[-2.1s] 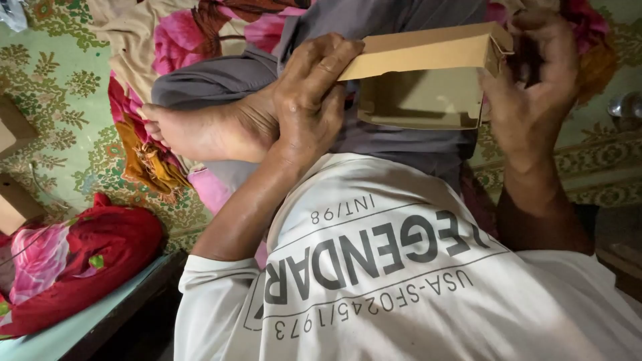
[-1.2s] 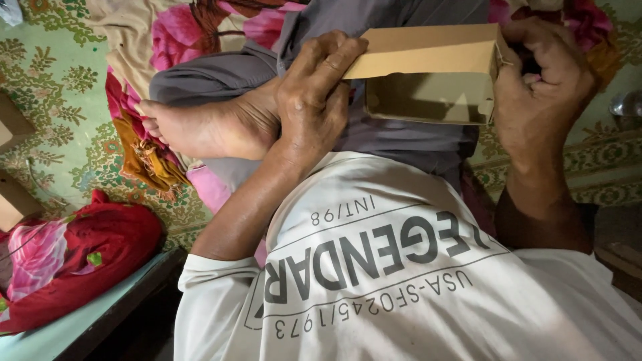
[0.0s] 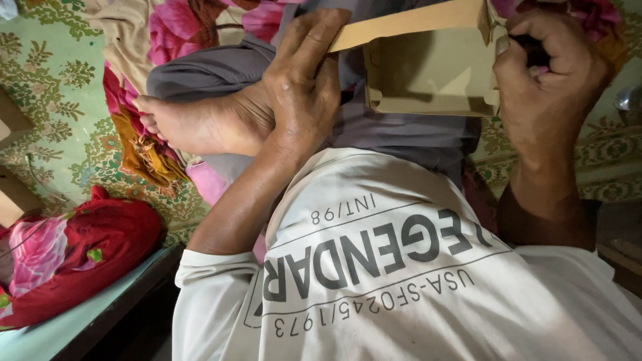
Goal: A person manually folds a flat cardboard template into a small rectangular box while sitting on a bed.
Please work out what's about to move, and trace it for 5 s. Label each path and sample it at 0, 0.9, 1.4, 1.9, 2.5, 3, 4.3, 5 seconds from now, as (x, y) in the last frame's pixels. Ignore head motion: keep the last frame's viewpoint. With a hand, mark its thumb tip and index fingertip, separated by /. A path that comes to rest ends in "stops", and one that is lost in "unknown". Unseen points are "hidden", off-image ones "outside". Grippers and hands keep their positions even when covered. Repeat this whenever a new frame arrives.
small folded cardboard box: (429, 60) (430, 51) (436, 72) (440, 72) (438, 64) stops
left hand: (320, 59)/(343, 17) (315, 38)/outside (360, 69)/(381, 56) (388, 94)/(386, 51) (374, 103)/(369, 57) (380, 110)/(370, 82) (364, 99)/(369, 88) (370, 102)/(371, 87)
right hand: (521, 45)/(511, 31) (517, 38)/(503, 27) (531, 32)/(513, 19) (469, 105)/(479, 76) (475, 97)/(483, 75) (484, 92)/(477, 80) (477, 90)/(476, 82) (478, 89)/(479, 87)

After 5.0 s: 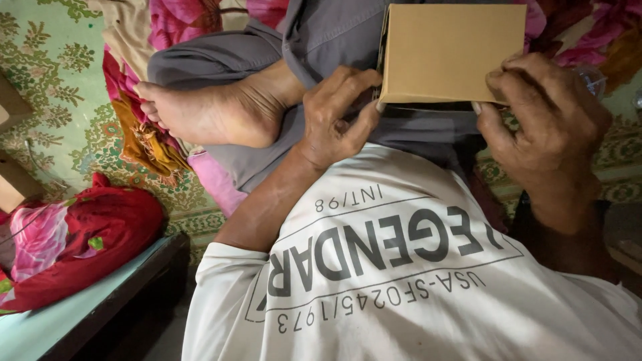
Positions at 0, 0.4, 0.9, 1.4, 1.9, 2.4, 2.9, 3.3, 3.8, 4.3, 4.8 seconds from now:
small folded cardboard box: (454, 54) (453, 53) (453, 51) (453, 53) (454, 50) (457, 46) (456, 46) (456, 49) (435, 59) (392, 75) (376, 118)
left hand: (380, 97)/(381, 81) (374, 96)/(381, 82) (384, 98)/(382, 80) (375, 96)/(383, 86) (382, 98)/(388, 80) (383, 93)/(384, 69) (355, 67)/(365, 59) (384, 64)/(378, 60) (369, 61)/(379, 73) (352, 80)/(332, 16) (367, 135)/(376, 61)
right hand: (493, 86)/(495, 84) (494, 84)/(493, 83) (500, 85)/(492, 82) (497, 77)/(486, 81) (495, 73)/(487, 76) (499, 81)/(487, 78) (485, 82)/(477, 85) (530, 83)/(540, 50) (486, 83)/(472, 44) (416, 91)/(423, 49) (395, 101)/(387, 75)

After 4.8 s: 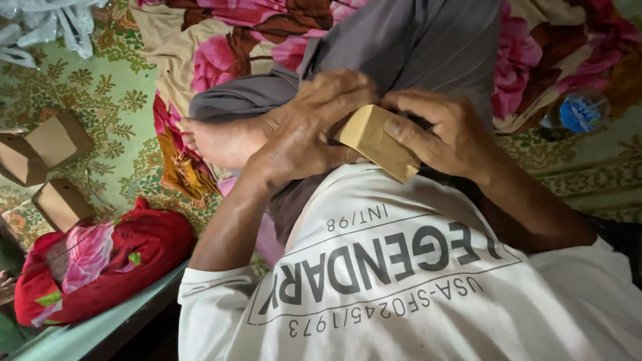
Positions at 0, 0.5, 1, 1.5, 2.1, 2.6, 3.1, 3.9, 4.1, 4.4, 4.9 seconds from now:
small folded cardboard box: (377, 140) (316, 93) (296, 145) (294, 145) (292, 145) (286, 148) (281, 149) (288, 144) (290, 144) stops
left hand: (371, 156)/(375, 93) (319, 134)/(272, 95) (300, 190)/(248, 139) (303, 177)/(267, 136) (304, 170)/(266, 133) (306, 171)/(258, 126) (297, 168)/(251, 122) (303, 170)/(258, 128) (303, 164)/(264, 129) (302, 160)/(261, 130) (299, 163)/(268, 134)
right hand: (391, 125)/(385, 105) (370, 141)/(372, 68) (330, 158)/(324, 139) (323, 165)/(318, 140) (322, 163)/(313, 140) (315, 167)/(302, 147) (312, 163)/(301, 150) (312, 160)/(311, 148) (311, 160)/(311, 149) (304, 162)/(308, 154) (309, 156)/(308, 154)

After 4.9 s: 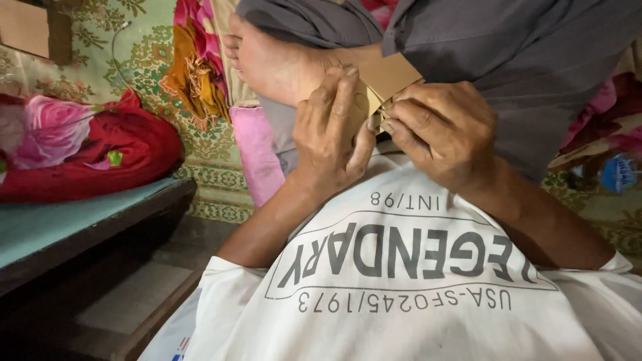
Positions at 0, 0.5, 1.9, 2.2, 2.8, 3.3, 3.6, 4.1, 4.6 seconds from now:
small folded cardboard box: (378, 90) (380, 88) (383, 89) (384, 88) (383, 91) (360, 93) (366, 94) (391, 103) (230, 12)
left hand: (369, 121)/(354, 75) (369, 115)/(350, 75) (375, 115)/(351, 77) (375, 114)/(353, 75) (391, 135)/(355, 78) (318, 79)/(293, 36) (304, 87)/(301, 46) (335, 92)/(335, 56) (161, 39)/(170, 27)
right hand: (396, 119)/(393, 116) (391, 110)/(394, 100) (395, 106)/(387, 99) (395, 107)/(398, 99) (382, 113)/(393, 91) (444, 59)/(433, 21) (445, 50)/(408, 43) (454, 58)/(426, 58) (458, 42)/(430, 47)

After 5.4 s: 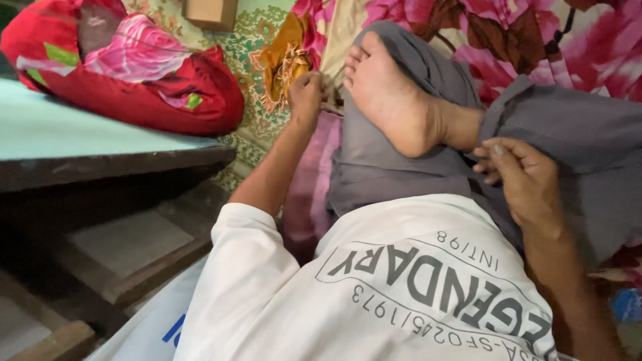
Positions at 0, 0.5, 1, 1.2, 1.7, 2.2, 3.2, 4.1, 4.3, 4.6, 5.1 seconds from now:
flat cardboard box template: hidden hidden hidden hidden hidden hidden outside outside outside outside (544, 22)
thin cord: (150, 53) (150, 53) (199, 58) (194, 95) (219, 122) (159, 116) hidden hidden hidden hidden (287, 48)
left hand: (318, 77)/(324, 80) (254, 42)/(250, 36) (248, 77)/(230, 66) (237, 75)/(231, 74) (198, 116)/(197, 112) (262, 128)/(252, 129) (509, 99)/(488, 101) (499, 107)/(482, 106) (510, 106)/(497, 102) (582, 68)/(554, 57) (535, 5)/(499, 21)
right hand: (496, 147)/(487, 145) (499, 163)/(494, 146) (491, 147)/(481, 138) (490, 146)/(481, 138) (495, 166)/(486, 153) (499, 185)/(490, 171) outside outside outside outside (563, 80)/(555, 87)

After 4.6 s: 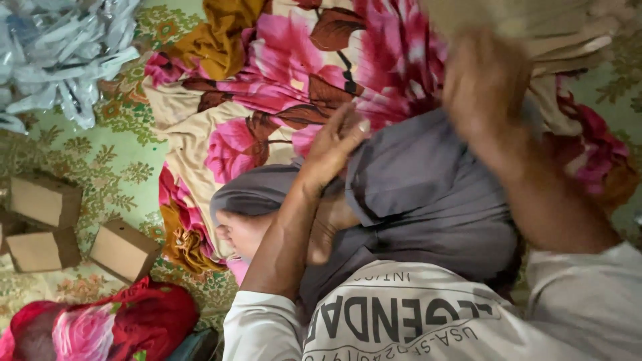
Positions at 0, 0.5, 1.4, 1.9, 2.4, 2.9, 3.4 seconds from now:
flat cardboard box template: (492, 35) (311, 111) (350, 82) (319, 81) (343, 76) (336, 83) (342, 80)
left hand: (367, 121)/(352, 104) (299, 96)/(295, 104) (298, 119)/(301, 112) (268, 121)/(270, 124) (247, 123)/(258, 115) (281, 117)/(285, 105) (302, 118)/(295, 104)
right hand: (452, 72)/(458, 69) (351, 165)/(353, 168) (484, 76)/(468, 70) (404, 68)/(429, 84) (412, 62)/(429, 76) (416, 50)/(411, 53) (419, 52)/(413, 29)

